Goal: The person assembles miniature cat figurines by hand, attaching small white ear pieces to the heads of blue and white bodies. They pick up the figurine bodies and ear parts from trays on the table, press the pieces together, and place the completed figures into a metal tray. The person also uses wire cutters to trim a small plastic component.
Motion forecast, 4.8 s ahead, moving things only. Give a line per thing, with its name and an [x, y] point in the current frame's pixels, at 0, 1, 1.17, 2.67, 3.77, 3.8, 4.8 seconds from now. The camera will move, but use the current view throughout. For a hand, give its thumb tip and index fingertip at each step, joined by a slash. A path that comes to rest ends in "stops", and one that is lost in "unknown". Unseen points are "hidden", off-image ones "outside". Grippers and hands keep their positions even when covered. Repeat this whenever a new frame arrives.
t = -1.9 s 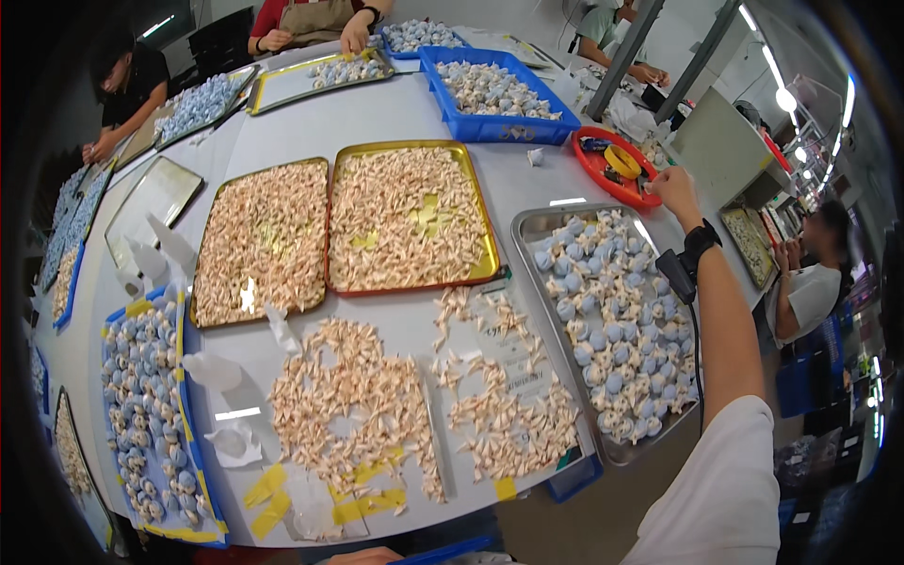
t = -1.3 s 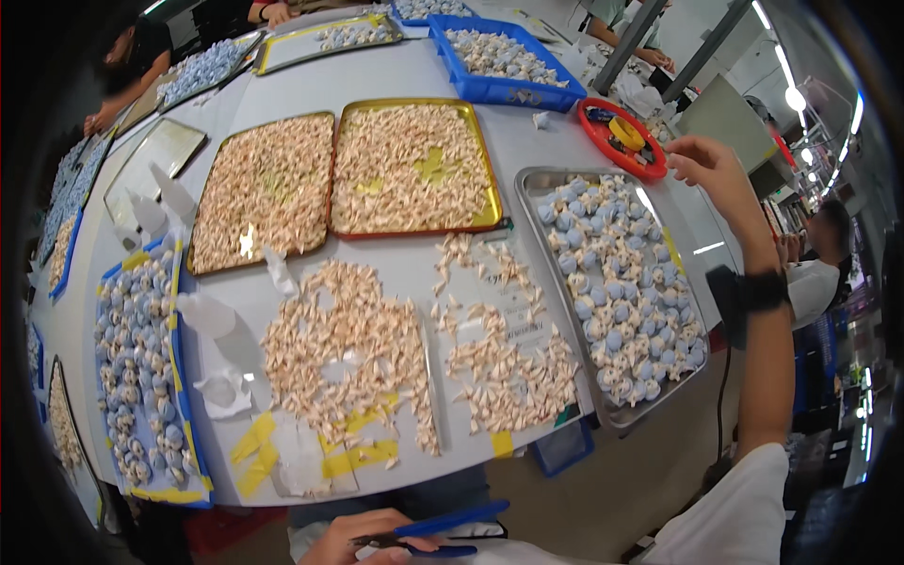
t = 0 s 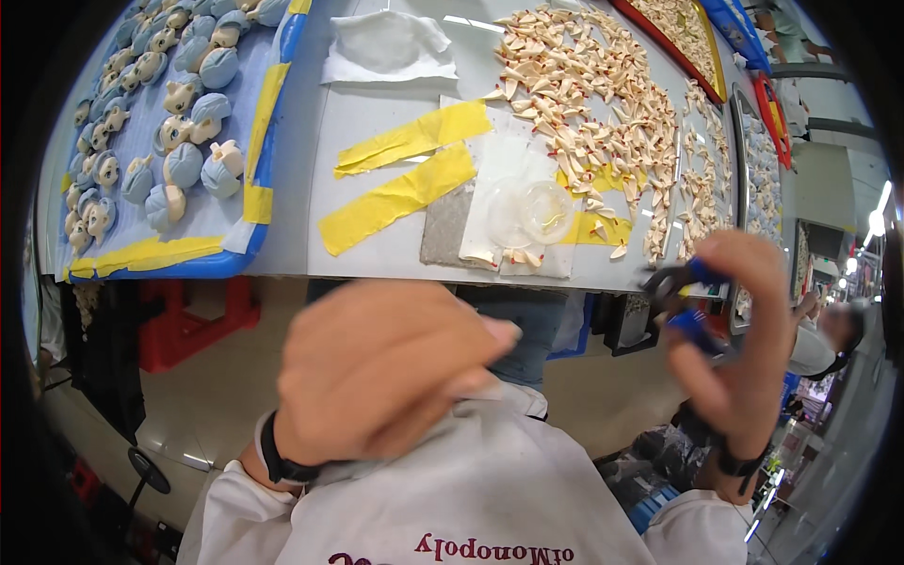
blue-handled wire cutters: [688, 297] [647, 219] [643, 218] [648, 221] [647, 228] [646, 227] [650, 254]
left hand: [490, 369]/[496, 330] [428, 266]/[447, 270] unknown
right hand: [691, 340]/[702, 254] [745, 249]/[671, 155] [740, 246]/[667, 156] [722, 254]/[668, 159] [715, 251]/[672, 179] [714, 252]/[672, 179] [716, 289]/[686, 206]

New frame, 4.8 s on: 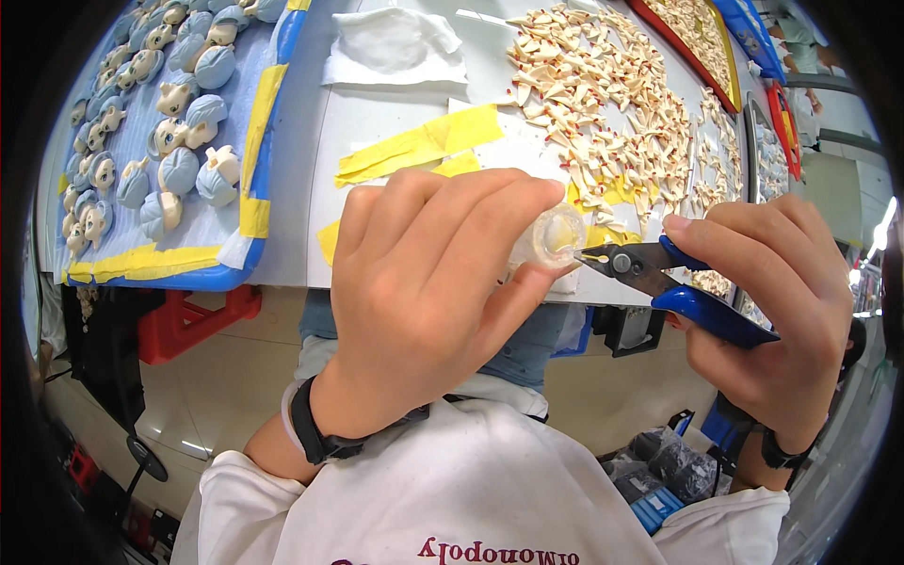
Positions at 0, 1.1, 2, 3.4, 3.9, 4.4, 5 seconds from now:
blue-handled wire cutters: [661, 274] [659, 296] [652, 287] [662, 301] [655, 293] [657, 303] [652, 311]
right hand: [724, 312]/[702, 229] [707, 346]/[702, 267] [710, 342]/[699, 253] [710, 356]/[698, 271] [699, 350]/[697, 264] [678, 363]/[675, 288] [679, 358]/[660, 310]

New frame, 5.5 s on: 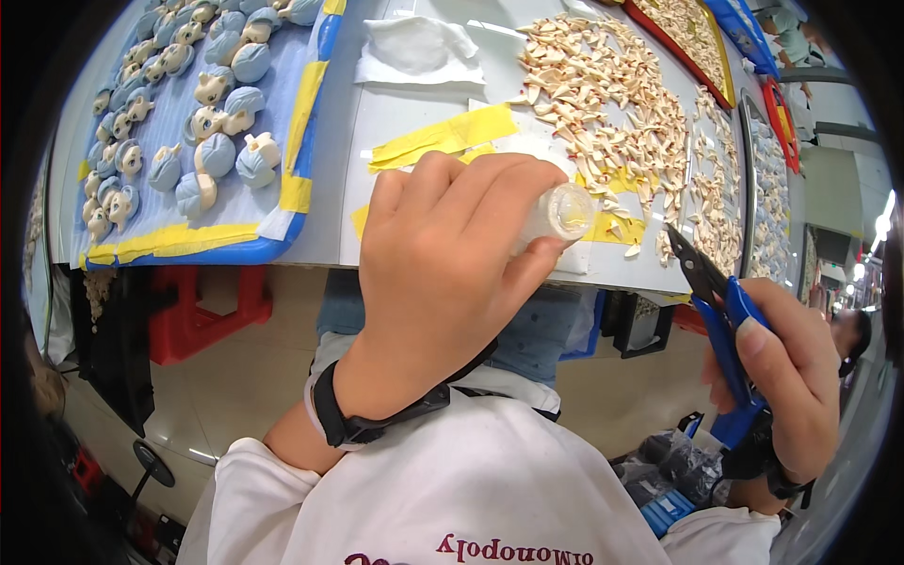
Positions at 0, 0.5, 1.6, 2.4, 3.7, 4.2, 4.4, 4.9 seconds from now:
blue-handled wire cutters: [715, 294] [699, 296] [716, 302] [714, 337] [718, 349] [703, 353] [696, 353] [734, 354]
white wiping cloth: [420, 54] [420, 54] [458, 78] [643, 321] [658, 344] [654, 364] [629, 368] [618, 338]
left hand: [535, 238]/[549, 183] [510, 232]/[523, 157] [445, 113]/[422, 60] [602, 348]/[617, 255] [633, 313]/[641, 286] [651, 349]/[644, 316] [618, 347]/[617, 324] [605, 322]/[589, 290]
right hand: [746, 326]/[714, 314] [713, 350]/[724, 272] [741, 357]/[767, 271] [737, 385]/[774, 295] [743, 388]/[779, 295] [738, 395]/[759, 303] [726, 388]/[751, 308] [753, 399]/[781, 306]

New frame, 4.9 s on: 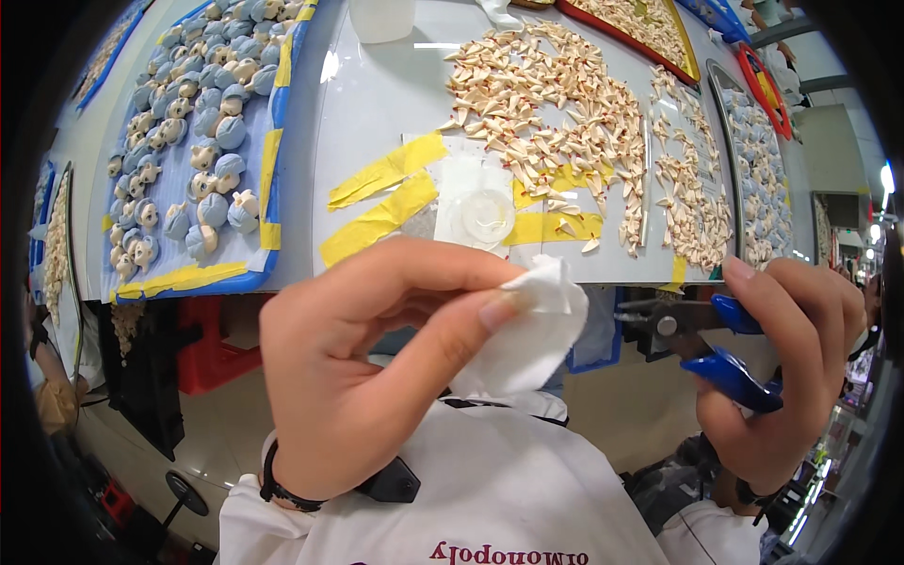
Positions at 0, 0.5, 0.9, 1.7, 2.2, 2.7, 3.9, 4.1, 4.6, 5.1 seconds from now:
blue-handled wire cutters: [701, 335] [674, 314] [710, 297] [699, 293] [698, 293] [695, 295] [684, 301] [683, 301] [688, 273] [706, 260]
white wiping cloth: [530, 328] [512, 344] [384, 214] [485, 205] [487, 216] [487, 210] [486, 215] [485, 216] [479, 214] [487, 205]
left hand: [500, 311]/[492, 285] [465, 305]/[466, 270] [323, 226]/[329, 187] [443, 208]/[453, 191] [440, 261]/[495, 228] [424, 247]/[473, 218] [458, 243]/[436, 221] [453, 241]/[435, 218] [445, 245]/[439, 223] [455, 245]/[450, 217]
right hand: [738, 383]/[743, 271] [723, 366]/[721, 264] [730, 352]/[744, 257] [718, 343]/[729, 261] [717, 344]/[726, 258] [717, 344]/[724, 261] [711, 342]/[713, 266] [709, 342]/[711, 266] [710, 320]/[716, 245] [717, 303]/[730, 237]

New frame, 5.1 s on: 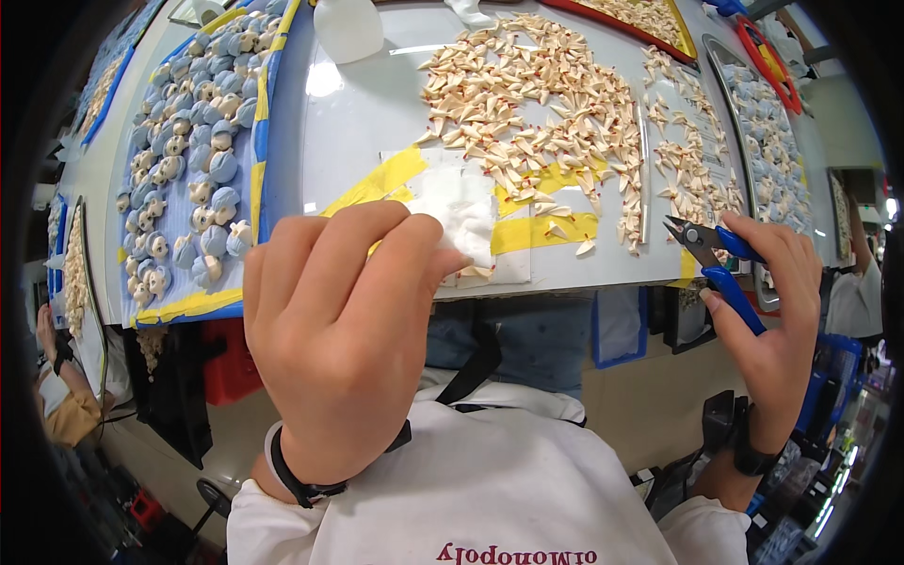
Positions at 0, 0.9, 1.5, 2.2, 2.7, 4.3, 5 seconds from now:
blue-handled wire cutters: [712, 254] [719, 256] [715, 256] [714, 261] [711, 260] [597, 250] [564, 233]
white wiping cloth: [459, 219] [462, 216] [465, 225] [457, 233] [438, 232] [363, 196] [351, 166]
left hand: [433, 262]/[419, 236] [435, 263]/[446, 232] [422, 263]/[438, 237] [426, 274]/[436, 241] [445, 264]/[467, 230] [361, 210]/[351, 193] [475, 281]/[444, 205]
right hand: [727, 300]/[737, 227] [733, 301]/[744, 232] [732, 299]/[739, 231] [726, 305]/[739, 237] [724, 305]/[736, 237] [671, 293]/[634, 196] [685, 237]/[591, 158]

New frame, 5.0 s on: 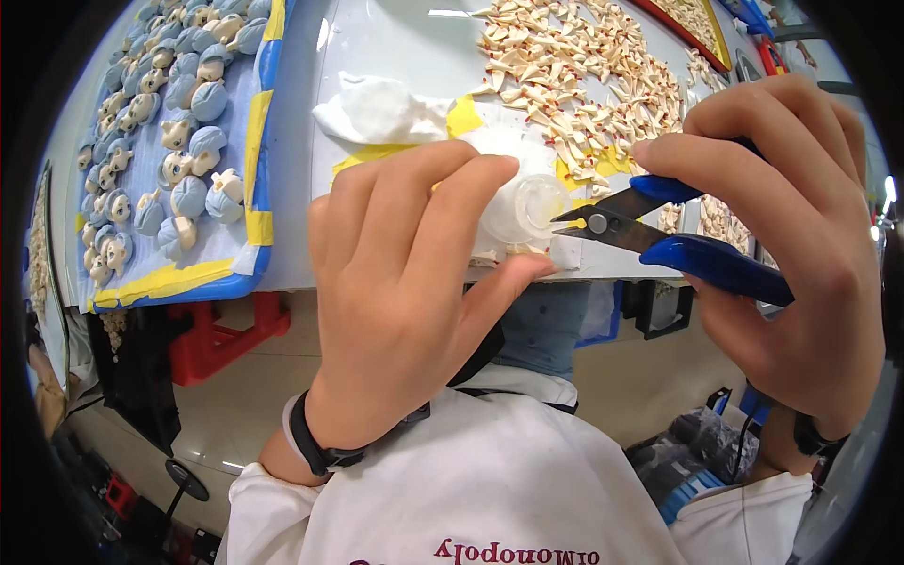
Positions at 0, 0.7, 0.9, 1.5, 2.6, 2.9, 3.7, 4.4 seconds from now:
blue-handled wire cutters: [638, 223] [634, 230] [623, 240] [656, 320] [627, 298] [614, 304] [614, 306] [605, 294]
small clear plastic cup: [530, 208] [533, 212] [528, 212] [535, 209] [550, 223] [546, 228] [549, 223] [539, 223]
left hand: [513, 261]/[504, 172] [509, 238]/[504, 178] [506, 232]/[496, 182] [512, 230]/[501, 177] [521, 247]/[517, 187] [511, 251]/[512, 189] [518, 245]/[517, 190] [519, 254]/[523, 198]
right hand: [746, 246]/[690, 156] [725, 258]/[668, 163] [698, 283]/[656, 182] [712, 354]/[698, 269] [635, 379]/[673, 272] [617, 382]/[655, 284] [619, 379]/[670, 292] [587, 340]/[623, 290]

